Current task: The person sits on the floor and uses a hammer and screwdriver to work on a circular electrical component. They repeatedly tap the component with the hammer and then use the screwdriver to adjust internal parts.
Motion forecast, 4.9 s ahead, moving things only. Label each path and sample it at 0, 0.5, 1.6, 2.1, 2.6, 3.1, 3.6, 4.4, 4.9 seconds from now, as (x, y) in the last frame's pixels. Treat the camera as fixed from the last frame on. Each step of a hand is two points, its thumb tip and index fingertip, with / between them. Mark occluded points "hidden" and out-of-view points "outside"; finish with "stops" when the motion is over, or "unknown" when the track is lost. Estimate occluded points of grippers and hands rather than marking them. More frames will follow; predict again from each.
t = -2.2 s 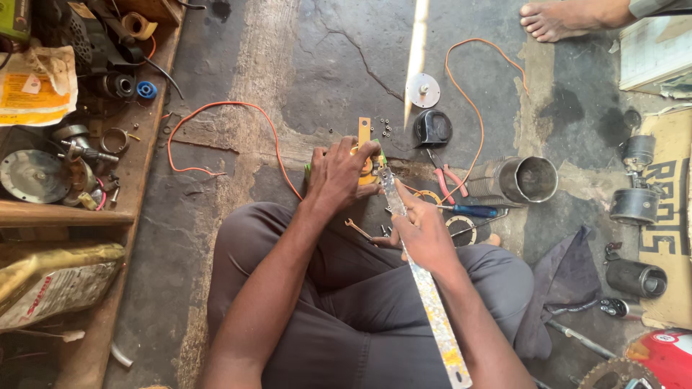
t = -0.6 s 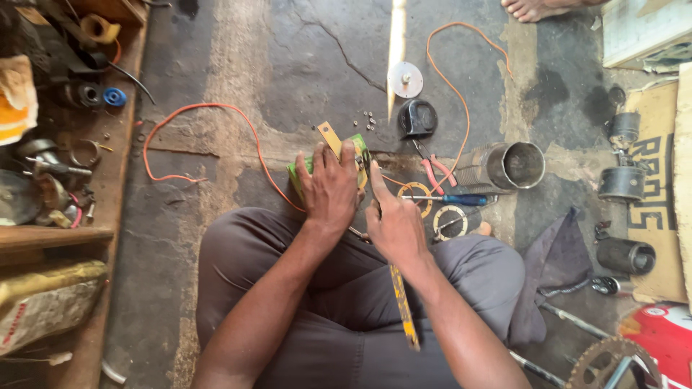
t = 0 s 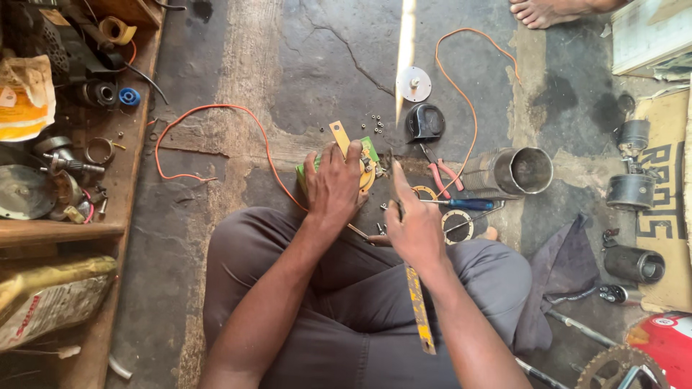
hacksaw blade with worn yellow paint: (410, 265) (402, 262) (403, 272) (406, 272) (407, 268) (408, 267) (405, 247) (390, 259) (389, 263)
left hand: (364, 191)/(354, 145) (364, 190)/(356, 142) (360, 177)/(358, 145) (357, 176)/(358, 148) (361, 185)/(357, 147) (360, 186)/(356, 147) (361, 186)/(358, 144) (357, 179)/(360, 148) (358, 179)/(358, 148)
right hand: (394, 204)/(398, 160) (385, 204)/(388, 159) (384, 210)/(387, 163) (388, 207)/(393, 161) (386, 201)/(393, 155) (389, 202)/(394, 156) (386, 192)/(391, 150) (379, 197)/(388, 154) (379, 200)/(388, 153)

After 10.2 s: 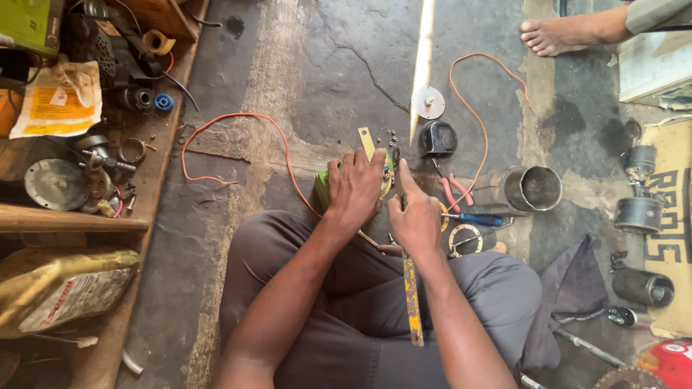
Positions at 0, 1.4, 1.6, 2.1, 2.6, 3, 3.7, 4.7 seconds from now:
left hand: (374, 181)/(377, 153) (376, 193)/(377, 155) stops

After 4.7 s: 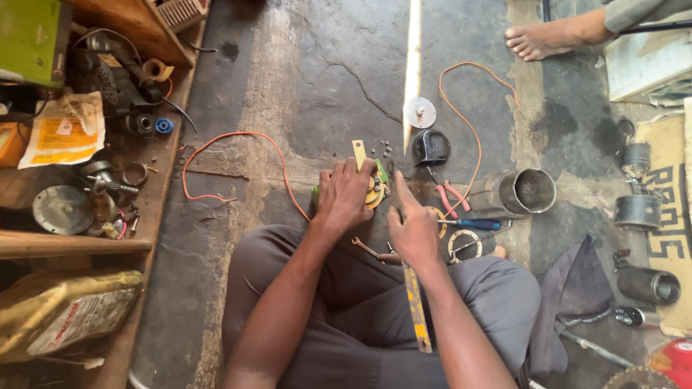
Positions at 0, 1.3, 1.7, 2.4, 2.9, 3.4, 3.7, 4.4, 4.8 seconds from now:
hacksaw blade with worn yellow paint: (408, 266) (415, 275) (409, 252) (397, 254) (398, 265) (404, 261) (400, 256) (407, 239) (404, 237)
round brass-coloured horn body with bracket: (363, 188) (364, 187) (363, 185) (362, 182) (362, 182) (362, 183) (361, 183) (371, 180) (347, 175)
left hand: (365, 204)/(370, 168) (365, 203)/(368, 160) (376, 204)/(366, 159) (377, 202)/(366, 159) (373, 202)/(364, 160) (372, 205)/(367, 162) (372, 202)/(365, 160) (390, 204)/(370, 157) (329, 157)/(354, 158)
right hand: (394, 211)/(399, 171) (394, 215)/(394, 173) (391, 205)/(389, 163) (388, 200)/(393, 157) (385, 210)/(393, 164) (391, 207)/(398, 165) (385, 206)/(388, 163) (407, 194)/(425, 155) (405, 196)/(427, 158)

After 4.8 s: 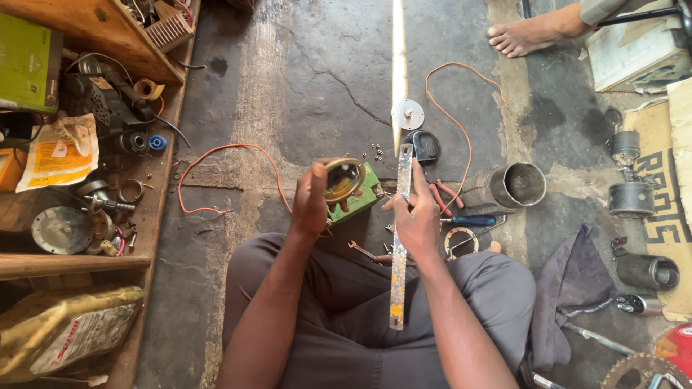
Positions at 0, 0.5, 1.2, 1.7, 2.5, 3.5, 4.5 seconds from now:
hacksaw blade with worn yellow paint: (400, 239) (393, 243) (386, 243) (383, 253) (383, 262) (385, 262) (388, 269)
round brass-coloured horn body with bracket: (339, 180) (351, 198) (357, 189) (341, 186) (351, 189) stops
left hand: (319, 164)/(345, 163) (327, 162)/(366, 181) (359, 178)/(363, 163) (340, 167)/(341, 162) (335, 171)/(340, 163) stops
right hand: (399, 198)/(418, 159) (375, 213)/(374, 187) (359, 214)/(370, 193) (378, 211)/(391, 170) (376, 208)/(383, 167) (381, 207)/(393, 169) (382, 214)/(391, 174)

